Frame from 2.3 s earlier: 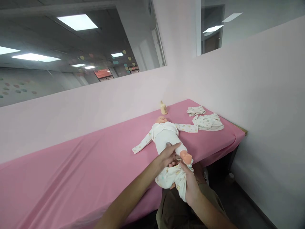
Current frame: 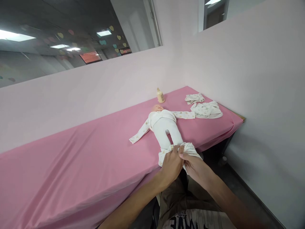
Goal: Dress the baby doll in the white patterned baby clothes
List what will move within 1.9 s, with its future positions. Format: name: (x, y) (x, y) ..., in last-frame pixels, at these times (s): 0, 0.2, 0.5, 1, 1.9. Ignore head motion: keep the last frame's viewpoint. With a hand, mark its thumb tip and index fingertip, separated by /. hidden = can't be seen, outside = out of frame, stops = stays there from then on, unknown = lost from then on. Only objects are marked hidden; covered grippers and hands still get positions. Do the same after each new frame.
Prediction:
white patterned baby pants: (179, 153) (181, 153) (179, 150) (178, 146) (173, 151)
left hand: (181, 156)/(183, 150) (178, 152)/(181, 151) (178, 149)/(181, 145) (174, 149)/(177, 140) (162, 151)/(162, 152)

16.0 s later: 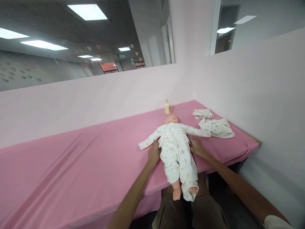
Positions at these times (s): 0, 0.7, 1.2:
left hand: (161, 147)/(160, 144) (167, 146)/(168, 148) (171, 189)/(172, 181)
right hand: (187, 144)/(188, 145) (185, 145)/(185, 148) (190, 164)/(187, 163)

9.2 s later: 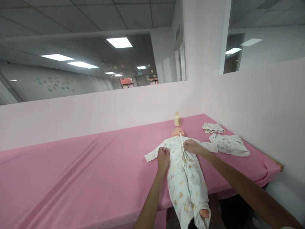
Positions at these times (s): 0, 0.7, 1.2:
left hand: (170, 146)/(169, 146) (179, 148)/(181, 150) (170, 142)/(172, 145)

